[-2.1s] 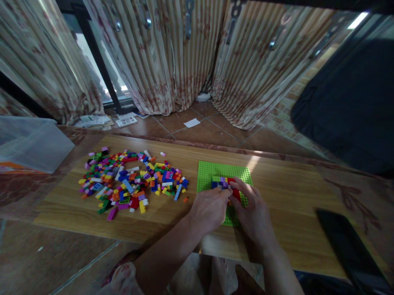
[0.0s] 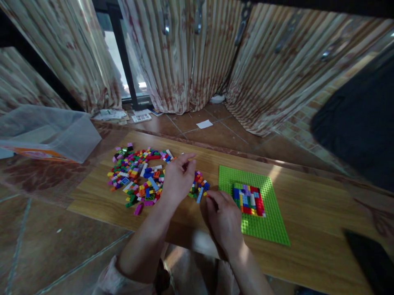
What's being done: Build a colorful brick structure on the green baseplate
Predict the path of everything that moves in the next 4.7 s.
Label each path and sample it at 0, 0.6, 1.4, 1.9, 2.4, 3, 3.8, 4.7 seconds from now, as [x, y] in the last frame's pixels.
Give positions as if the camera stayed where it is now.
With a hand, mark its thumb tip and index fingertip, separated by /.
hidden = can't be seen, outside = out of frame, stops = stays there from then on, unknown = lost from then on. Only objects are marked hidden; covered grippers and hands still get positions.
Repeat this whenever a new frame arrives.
small dark blue brick: [206, 188] [206, 188] [206, 188] [206, 188] [221, 186] [263, 200] [253, 194] [253, 196]
left hand: [195, 162]/[197, 156] [194, 161]/[196, 157] [169, 150]/[171, 147] [178, 153]/[180, 149] [193, 157]/[194, 154] [210, 165]/[211, 161] [210, 169]/[213, 166] [211, 169]/[213, 166]
right hand: [211, 198]/[205, 195] [204, 198]/[198, 192] [211, 193]/[208, 185] [206, 192]/[204, 187] [223, 189]/[220, 184] [266, 200]/[266, 199] [257, 195]/[253, 197] [256, 199]/[251, 196]

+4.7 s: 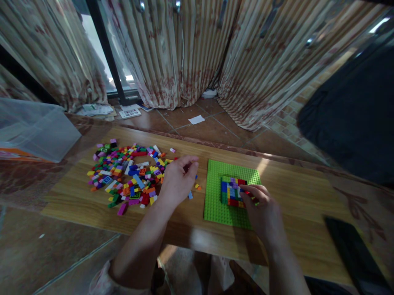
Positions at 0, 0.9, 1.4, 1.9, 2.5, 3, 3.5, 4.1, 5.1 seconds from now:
left hand: [197, 164]/[200, 161] [197, 165]/[201, 162] [197, 164]/[201, 162] [197, 165]/[201, 163] [196, 165]/[200, 162] [196, 165]/[200, 163] [197, 166]/[201, 163] [185, 160]/[189, 157] [190, 163]/[193, 161]
right hand: [243, 192]/[239, 189] [243, 192]/[240, 189] [244, 191]/[241, 190] [243, 191]/[240, 190] [247, 190]/[245, 188] [243, 188]/[245, 184] [241, 187]/[244, 182] [228, 187]/[225, 182] [203, 179]/[199, 177]

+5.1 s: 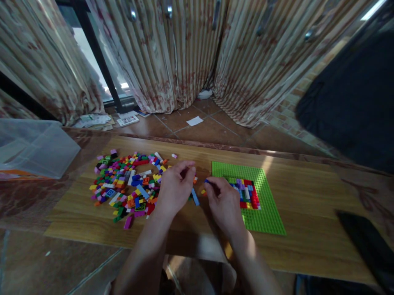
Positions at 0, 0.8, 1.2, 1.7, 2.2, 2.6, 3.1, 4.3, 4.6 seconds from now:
small blue brick: [206, 181] [263, 195] [257, 196] [253, 195] stops
left hand: [194, 169]/[197, 165] [244, 196]/[251, 193] [246, 204]/[250, 203] [247, 207]/[251, 206] [247, 208]/[251, 208] [248, 209]/[252, 207] [238, 198]/[243, 194] [187, 164]/[192, 160] [185, 163]/[189, 160]
right hand: [208, 184]/[204, 181] [263, 195]/[259, 196] [259, 198]/[257, 202] [257, 197]/[256, 203] [257, 196]/[254, 201] [255, 196]/[255, 199] [269, 193]/[265, 197] [216, 203]/[214, 201] [210, 199]/[206, 194]

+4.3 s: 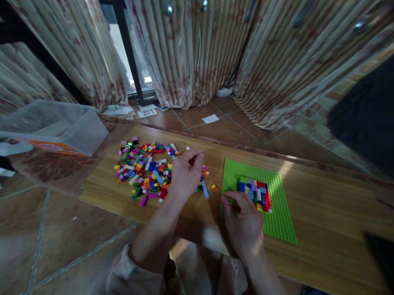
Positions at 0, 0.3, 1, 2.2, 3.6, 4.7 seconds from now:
left hand: [202, 156]/[207, 153] [200, 155]/[204, 152] [194, 154]/[199, 151] [228, 178]/[229, 178] [264, 222]/[269, 209] [262, 206]/[257, 216]
right hand: [226, 197]/[223, 196] [220, 193]/[217, 188] [198, 195]/[200, 186] [265, 190]/[266, 187] [270, 202]/[269, 211] [292, 200]/[288, 212]

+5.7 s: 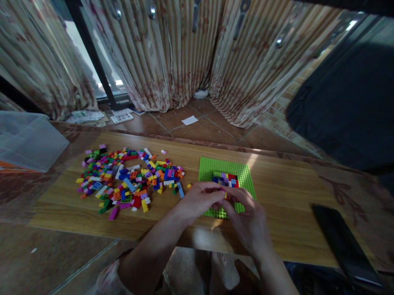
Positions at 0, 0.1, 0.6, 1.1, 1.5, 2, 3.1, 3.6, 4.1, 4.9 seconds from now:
small yellow brick: hidden [226, 195] [226, 194] [228, 194] [234, 195] [229, 190] stops
left hand: [229, 194]/[231, 194] [229, 193]/[230, 195] [229, 193]/[227, 193] [230, 194]/[224, 203] [212, 186]/[213, 191] [222, 202]/[233, 207] [220, 199]/[229, 198] [221, 191]/[223, 193] [225, 187]/[230, 189] [225, 193]/[229, 186]
right hand: [223, 198]/[222, 190] [223, 199]/[221, 192] [225, 199]/[225, 192] [229, 199]/[230, 195] [235, 198]/[235, 193] [230, 196]/[231, 190] [231, 189]/[236, 188] [245, 187]/[244, 187] [225, 199]/[221, 194] [230, 185]/[229, 182]

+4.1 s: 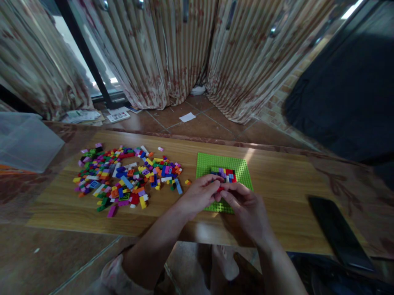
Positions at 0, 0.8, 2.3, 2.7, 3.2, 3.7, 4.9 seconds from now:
small red brick: [220, 188] [223, 180] [224, 182] [224, 182] [224, 182] [224, 182] hidden
left hand: [222, 182]/[226, 184] [222, 188]/[226, 181] [209, 166]/[218, 172] [206, 164]/[222, 169] [221, 178]/[221, 180] [217, 174]/[215, 177] [219, 193]/[223, 177]
right hand: [222, 193]/[218, 189] [227, 179]/[226, 177] [256, 174]/[253, 173] [211, 188]/[213, 180] [221, 184]/[219, 181] [242, 178]/[241, 176] [227, 172]/[226, 171]

